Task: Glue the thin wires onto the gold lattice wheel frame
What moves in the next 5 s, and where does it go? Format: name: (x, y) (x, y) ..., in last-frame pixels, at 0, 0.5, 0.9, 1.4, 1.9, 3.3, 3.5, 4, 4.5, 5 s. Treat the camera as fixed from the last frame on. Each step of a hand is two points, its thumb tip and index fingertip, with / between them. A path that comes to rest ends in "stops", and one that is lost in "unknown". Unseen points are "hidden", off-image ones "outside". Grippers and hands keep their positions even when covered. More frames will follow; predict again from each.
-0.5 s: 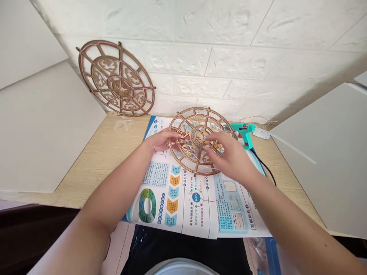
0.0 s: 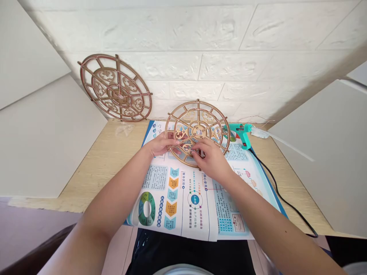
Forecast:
teal hot glue gun: (242, 133) (242, 133) (242, 133) (242, 133) (242, 133) (265, 131) (235, 164) (236, 151) (223, 158) (211, 165)
left hand: (181, 143)/(185, 138) (180, 149)/(187, 139) (177, 144)/(187, 140) (178, 152)/(189, 140) (179, 153)/(189, 143) (175, 154)/(184, 147) stops
right hand: (194, 151)/(190, 152) (195, 151)/(193, 153) (194, 151)/(190, 150) (194, 151)/(191, 150) (200, 149)/(196, 148) (244, 134)/(246, 136) (219, 163)/(219, 161) (218, 153)/(222, 152) unknown

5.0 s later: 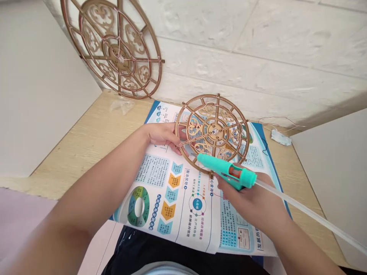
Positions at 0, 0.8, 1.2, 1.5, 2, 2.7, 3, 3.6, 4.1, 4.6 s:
teal hot glue gun: (228, 171) (209, 161) (206, 154) (205, 154) (203, 152) (208, 158) (206, 161) (203, 174) stops
left hand: (183, 149)/(197, 142) (182, 149)/(194, 140) (182, 150)/(196, 141) (182, 150)/(198, 140) (182, 151)/(196, 144) (183, 149)/(201, 136) (183, 149)/(202, 134) (182, 149)/(202, 134) (182, 150)/(200, 138) (182, 150)/(202, 133)
right hand: (219, 175)/(224, 185) (203, 165)/(202, 172) (197, 159)/(198, 164) (195, 159)/(204, 173) (194, 159)/(204, 173) (199, 163)/(196, 159) (199, 164)/(198, 161) (208, 177)/(208, 165) (205, 173)/(202, 164) (205, 175)/(202, 166)

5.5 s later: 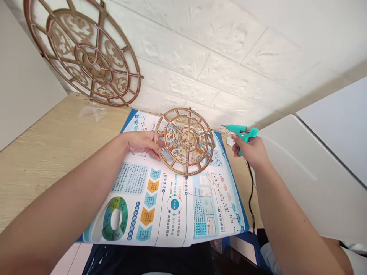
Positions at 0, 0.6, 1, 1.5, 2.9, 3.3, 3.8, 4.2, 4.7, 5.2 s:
gold lattice wheel frame with thin wires: (188, 138) (188, 139) (187, 139) (186, 139) (180, 137) (181, 138) (183, 136) (182, 136) (184, 135) (185, 134)
teal hot glue gun: (242, 133) (222, 139) stops
small wooden stick: (216, 189) (216, 189) (216, 189) (219, 168) (171, 147) (170, 145) (171, 144) (171, 145) (169, 145) (170, 148)
right hand: (230, 133)/(234, 145) (214, 144)/(217, 142) (220, 175)/(221, 177) (212, 167)/(215, 171) (172, 146)/(173, 147) (170, 144)/(172, 146) (170, 143)/(172, 145) (170, 144)/(172, 146) (169, 144)/(170, 147) (168, 149)/(168, 150)

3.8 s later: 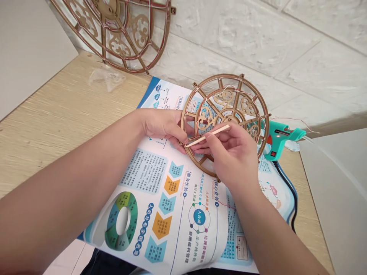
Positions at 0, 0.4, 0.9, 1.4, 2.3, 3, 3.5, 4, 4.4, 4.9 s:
gold lattice wheel frame with thin wires: (228, 125) (227, 124) (232, 122) (235, 121) (232, 120) (230, 121) (228, 121) (227, 121) (228, 121) (234, 120)
small wooden stick: (208, 136) (208, 137) (206, 137) (206, 142) (210, 142) (208, 152) (202, 154) (205, 152) (204, 150) (201, 146)
left hand: (188, 148)/(215, 133) (187, 148)/(209, 138) (187, 149)/(206, 139) (188, 149)/(204, 142) (189, 150)/(206, 141) (189, 150)/(208, 140) (187, 149)/(215, 133) stops
right hand: (204, 133)/(209, 137) (204, 134)/(209, 138) (202, 134)/(205, 140) (201, 143)/(202, 145) (206, 143)/(207, 143) (204, 152)/(205, 152) (199, 153)/(199, 159) (201, 152)/(202, 153) (201, 150)/(201, 151) (199, 148)/(198, 147)

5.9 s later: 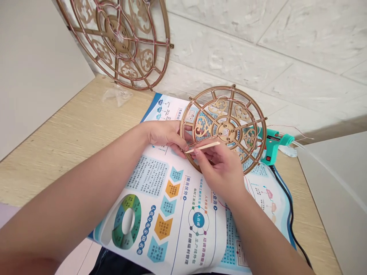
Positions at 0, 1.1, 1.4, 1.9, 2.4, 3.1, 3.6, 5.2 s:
gold lattice wheel frame with thin wires: (226, 131) (225, 132) (226, 132) (227, 132) (229, 135) (224, 146) (224, 151) (199, 162)
small wooden stick: (203, 147) (201, 154) (204, 157) (223, 155) (359, 223) (260, 220) (281, 205) (283, 184)
left hand: (189, 155)/(203, 145) (187, 152)/(207, 142) (187, 151)/(206, 143) (190, 151)/(204, 143) (192, 153)/(204, 143) (205, 146)/(205, 146) (189, 146)/(185, 151) unknown
right hand: (195, 151)/(195, 151) (196, 159)/(195, 151) (199, 164)/(197, 155) (210, 158)/(212, 150) (343, 245)/outside (265, 226)/(246, 221) (281, 213)/(259, 200) (272, 181)/(261, 192)

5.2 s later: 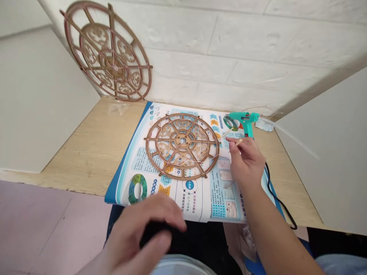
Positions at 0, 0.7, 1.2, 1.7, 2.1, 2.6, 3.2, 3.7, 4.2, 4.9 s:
small wooden stick: (237, 143) (227, 153) (197, 159) (193, 154) (193, 157) (192, 162) (192, 166) (191, 162) (190, 162) (187, 162)
right hand: (230, 143)/(227, 154) (220, 152)/(216, 151) (194, 162)/(192, 162) (190, 155)/(187, 157) (189, 159)/(186, 161) (187, 164)/(186, 166) (186, 168)/(186, 172) (185, 164)/(186, 167) (182, 165)/(184, 169) (180, 164)/(184, 171)

